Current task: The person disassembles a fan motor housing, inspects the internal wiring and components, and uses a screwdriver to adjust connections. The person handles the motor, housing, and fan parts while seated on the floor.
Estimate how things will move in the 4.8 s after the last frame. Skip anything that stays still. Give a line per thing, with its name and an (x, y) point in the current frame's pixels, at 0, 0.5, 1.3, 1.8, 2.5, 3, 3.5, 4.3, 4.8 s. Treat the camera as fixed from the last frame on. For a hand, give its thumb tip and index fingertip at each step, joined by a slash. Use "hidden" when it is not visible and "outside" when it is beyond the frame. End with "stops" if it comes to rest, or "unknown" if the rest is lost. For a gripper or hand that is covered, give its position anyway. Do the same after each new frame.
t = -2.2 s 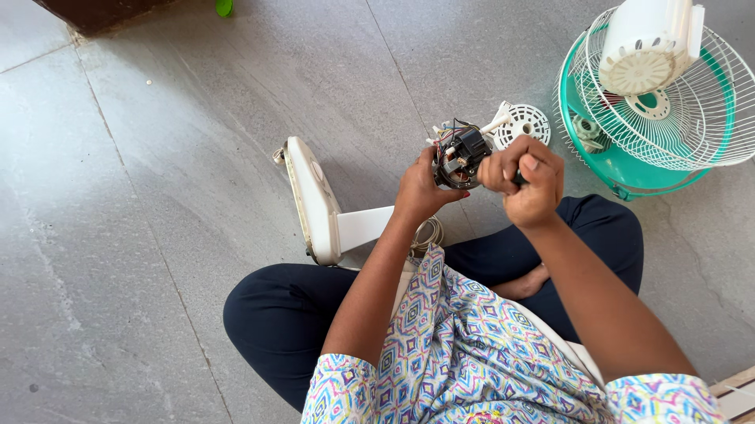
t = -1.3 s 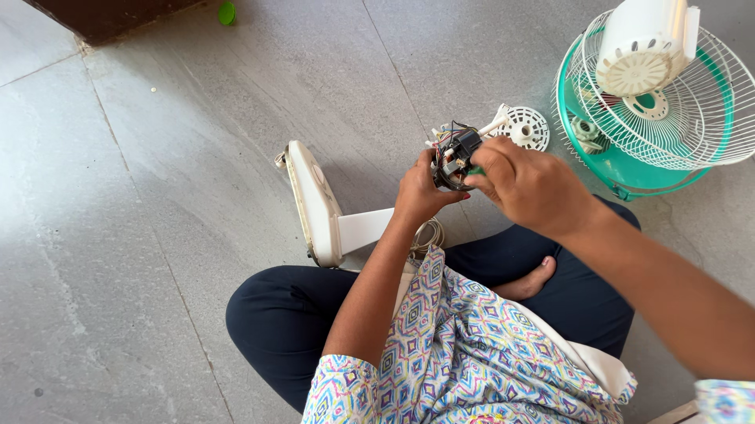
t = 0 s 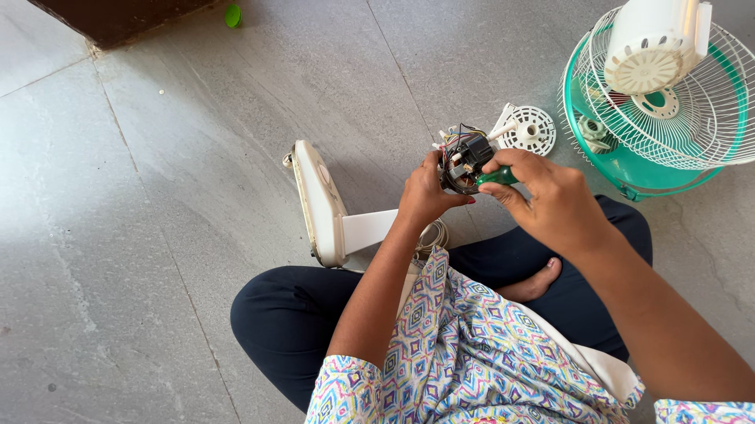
green-handled screwdriver: (493, 178) (494, 190) (488, 194) (519, 182) (534, 181) (527, 190) (566, 160) (554, 165) (554, 164)
right hand: (483, 191)/(495, 167) (467, 188)/(495, 178) (466, 206)/(483, 183) (511, 181)/(521, 172) (523, 183)/(524, 186) (533, 184)/(546, 178) (565, 163)/(590, 143) (551, 166)/(572, 147) (552, 165)/(573, 147)

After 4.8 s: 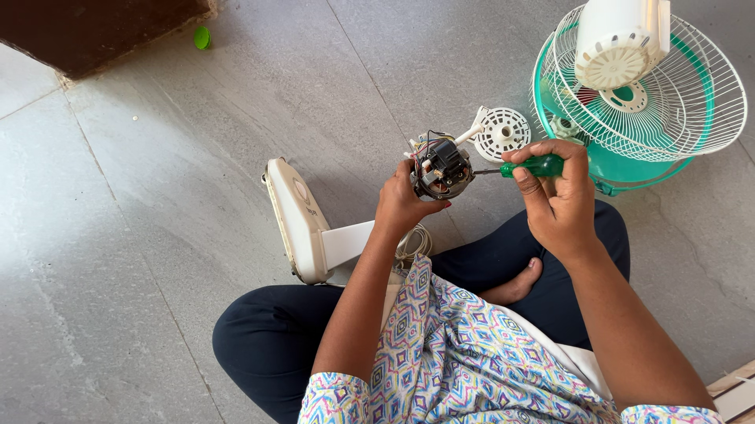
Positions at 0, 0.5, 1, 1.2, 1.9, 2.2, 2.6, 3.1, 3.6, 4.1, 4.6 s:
green-handled screwdriver: (517, 170) (512, 168) (490, 168) (474, 175) (486, 167) (491, 167) (484, 174) (484, 176) (477, 164) (488, 171) (557, 172)
right hand: (515, 170)/(533, 152) (497, 173)/(522, 147) (512, 163)/(518, 161) (490, 175)/(494, 169) (516, 156)/(523, 157) (520, 164)/(526, 164) (505, 180)/(511, 180) (502, 182)/(507, 181) (499, 152)/(507, 147) (516, 168)/(526, 166) (562, 179)/(572, 153)

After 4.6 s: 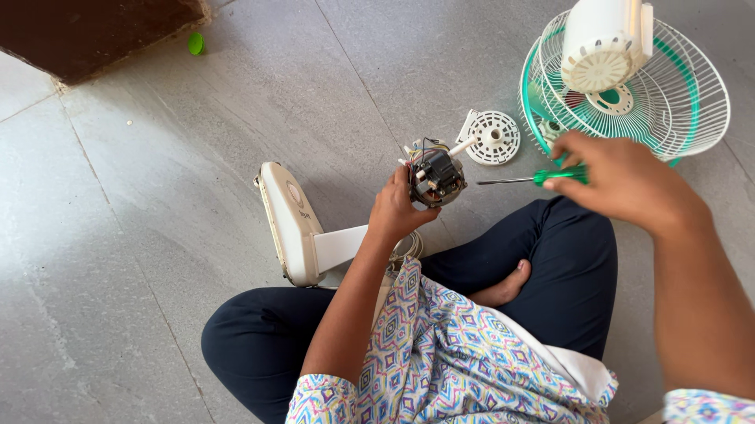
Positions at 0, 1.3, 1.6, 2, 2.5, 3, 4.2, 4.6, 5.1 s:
fan motor with wires: (435, 177) (452, 203) (453, 199) (446, 189) (438, 173) (441, 162) (444, 162) (446, 162) (442, 168)
green-handled screwdriver: (545, 178) (551, 141) (543, 149) (562, 136) (492, 161) (475, 165) stops
left hand: (437, 213)/(411, 171) (440, 231)/(422, 183) (437, 229)/(432, 179) (433, 219)/(419, 171) (436, 206)/(403, 156) (432, 190)/(415, 158) (424, 149)/(421, 149) (430, 161)/(426, 161) (408, 175)/(399, 158)
right hand: (550, 185)/(560, 159) (597, 140)/(564, 150) (590, 152)/(559, 161) (596, 140)/(577, 143) (467, 201)/(463, 138) (446, 191)/(449, 147) stops

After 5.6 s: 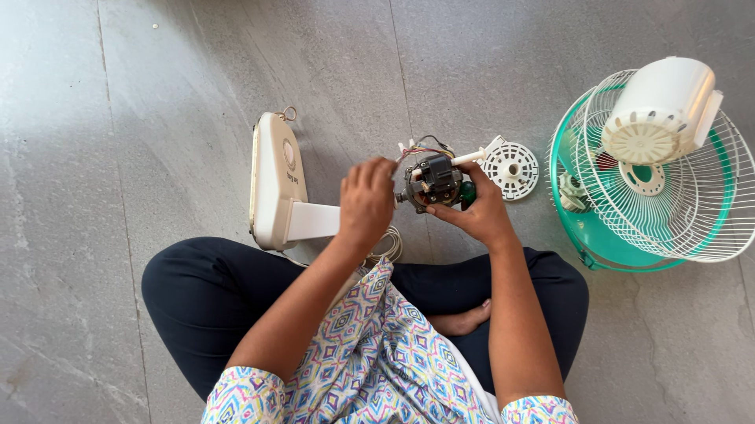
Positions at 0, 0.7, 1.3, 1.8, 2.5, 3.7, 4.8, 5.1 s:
fan motor with wires: (434, 183) (435, 179) (435, 184) (435, 181) (428, 185) (420, 166) (470, 134) (435, 152)
green-handled screwdriver: (467, 192) (467, 192) (464, 197) (465, 195) hidden (449, 201) (540, 190) (515, 200)
white fan base with stand: (282, 187) (282, 185) (282, 188) (280, 188) (269, 195) (265, 192) (342, 192) (395, 194)
left hand: (389, 187)/(393, 164) (381, 187)/(388, 174) (384, 232)/(375, 199) (384, 223)/(374, 192) (378, 222)/(367, 198) (380, 204)/(367, 181) (437, 220)/(413, 165) (440, 214)/(430, 182)
right hand: (428, 211)/(449, 167) (421, 209)/(451, 165) (426, 209)/(449, 168) (425, 209)/(450, 155) (418, 213)/(453, 175) (429, 207)/(446, 188) (485, 190)/(525, 148) (449, 193)/(496, 152)

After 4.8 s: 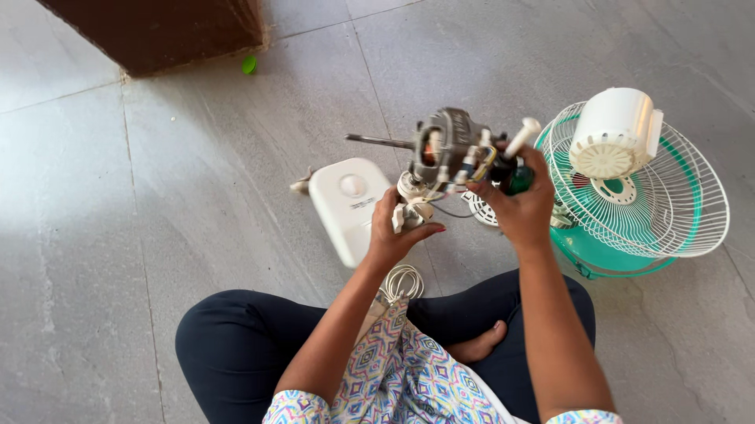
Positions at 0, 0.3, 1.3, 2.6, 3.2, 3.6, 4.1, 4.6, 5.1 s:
fan motor with wires: (454, 147) (429, 162) (460, 165) (461, 156) (460, 152) (463, 151) (459, 146) (464, 152) (449, 147)
green-handled screwdriver: (518, 180) (499, 188) (468, 235) (503, 209) (498, 203) (488, 192) (502, 211) (491, 190) (478, 188)
white fan base with stand: (357, 210) (401, 209) (438, 238) (451, 222) stops
left hand: (440, 229)/(412, 186) (442, 227)/(428, 201) (443, 223)/(447, 129) (476, 211)/(459, 173) (481, 223)/(501, 187) (466, 218)/(474, 183) (497, 213)/(514, 197) (474, 208)/(488, 181) (464, 177)/(442, 131)
right hand: (474, 187)/(499, 152) (446, 193)/(477, 153) (436, 245)/(454, 202) (480, 193)/(482, 192) (474, 192)/(479, 189) (463, 184)/(466, 180) (474, 216)/(479, 206) (467, 180)/(474, 179) (456, 179)/(459, 177)

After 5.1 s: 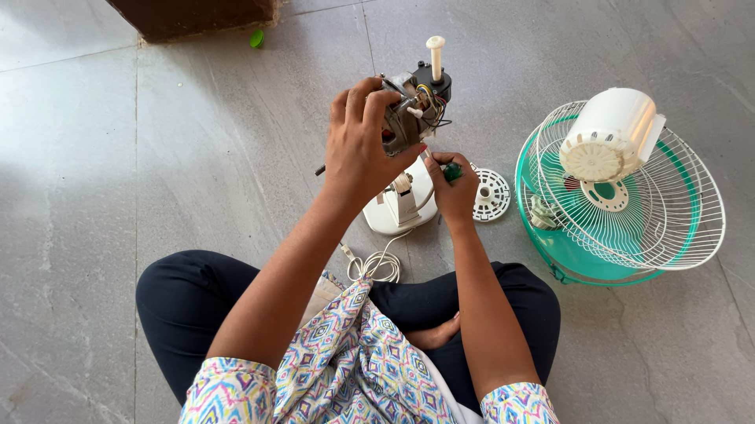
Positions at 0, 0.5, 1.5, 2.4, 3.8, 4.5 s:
fan motor with wires: (403, 115) (405, 119) (412, 127) (389, 137) (393, 138) (381, 133)
green-handled screwdriver: (451, 172) (453, 176) (454, 176) (448, 183) (445, 182) (442, 196)
left hand: (419, 150)/(394, 97) (399, 155)/(386, 113) (412, 179)/(405, 97) (363, 206)/(399, 125) (405, 173)/(390, 120) (383, 183)/(354, 115)
right hand: (428, 159)/(433, 159) (429, 162)/(435, 161) (432, 163)/(442, 159) (429, 165)/(432, 160) (426, 162)/(434, 162) (411, 192)/(415, 183)

